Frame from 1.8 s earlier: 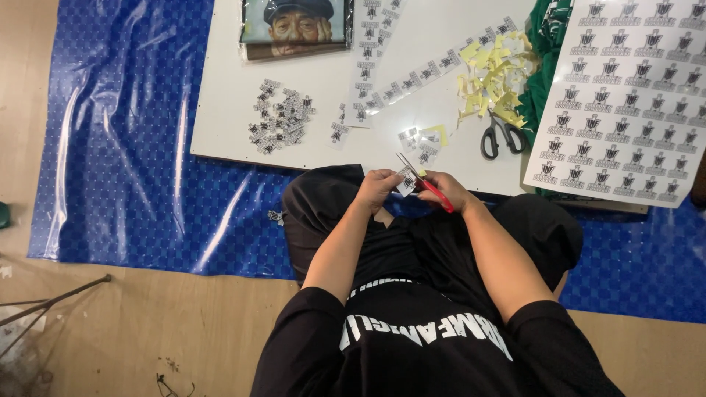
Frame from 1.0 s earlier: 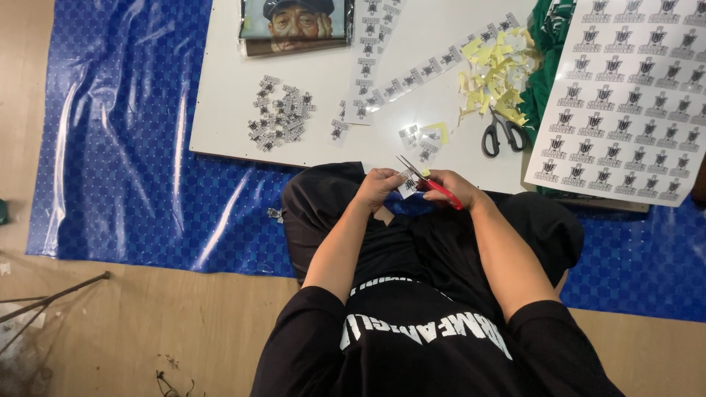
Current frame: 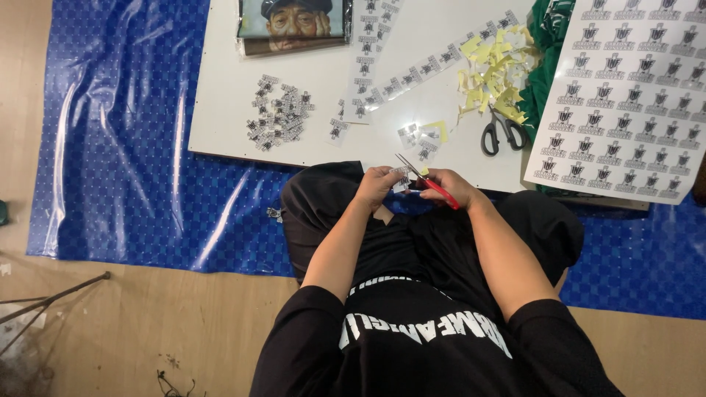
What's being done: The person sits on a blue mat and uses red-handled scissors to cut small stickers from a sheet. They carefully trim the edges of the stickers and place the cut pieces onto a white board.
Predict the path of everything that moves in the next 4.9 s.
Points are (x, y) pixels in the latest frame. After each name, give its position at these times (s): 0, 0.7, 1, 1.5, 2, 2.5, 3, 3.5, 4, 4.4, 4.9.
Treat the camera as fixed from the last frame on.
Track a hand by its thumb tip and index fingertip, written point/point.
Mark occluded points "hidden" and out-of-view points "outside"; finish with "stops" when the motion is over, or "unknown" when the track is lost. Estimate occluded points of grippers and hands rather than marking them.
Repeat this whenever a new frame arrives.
small black-logo sticker: (402, 181) (401, 182) (401, 183) (402, 189) (402, 186) (410, 182) (415, 179) stops
left hand: (400, 176)/(399, 177) (407, 177)/(407, 176) (404, 180)/(404, 180) (407, 184)/(407, 185) stops
right hand: (418, 196)/(418, 186) (421, 198)/(421, 188) (424, 200)/(422, 190) (429, 208)/(429, 201) (426, 205)/(428, 198) (421, 195)/(420, 187) (417, 197)/(416, 184) (417, 197)/(416, 184) (418, 195)/(418, 185) stops

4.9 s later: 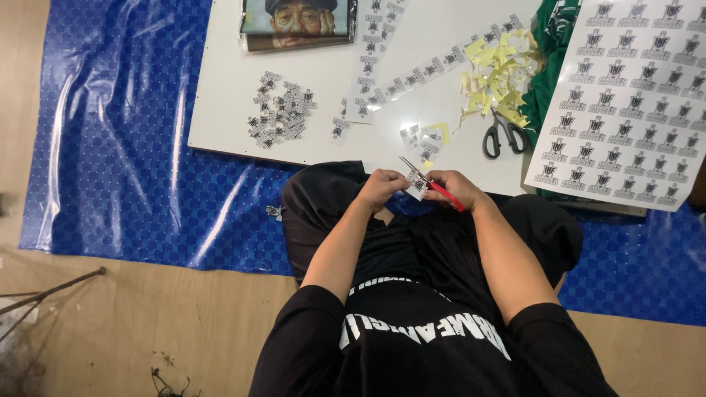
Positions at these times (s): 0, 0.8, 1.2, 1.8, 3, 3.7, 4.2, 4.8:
red-handled scissors: (432, 185) (436, 180) (438, 180) (429, 180) (413, 179) (413, 178) (409, 178) (407, 177)
small black-logo sticker: (417, 184) (417, 180) (415, 177) (403, 170) (390, 163) stops
left hand: (411, 184)/(410, 187) (412, 182)/(409, 184) (409, 177)/(406, 180) (389, 158)/(393, 160) (397, 162)/(393, 165) stops
right hand: (420, 197)/(422, 190) (425, 191)/(429, 187) (426, 191)/(430, 186) (416, 189)/(420, 184) (400, 181)/(402, 185) (402, 178)/(404, 184) (393, 180)/(395, 179) (391, 176)/(393, 177)

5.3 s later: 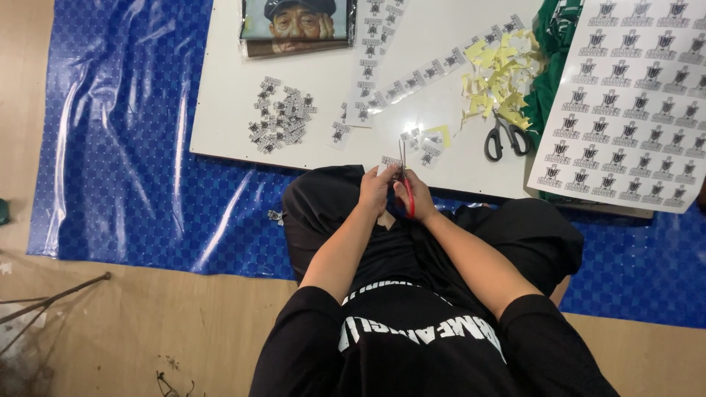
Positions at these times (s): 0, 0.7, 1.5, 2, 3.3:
small black-logo sticker: (390, 167) (391, 166) (397, 165) (392, 169) (383, 149)
right hand: (391, 180)/(394, 180) (394, 184)/(397, 183) (406, 183)/(406, 183) (401, 187)/(402, 188) (404, 182)/(402, 183)

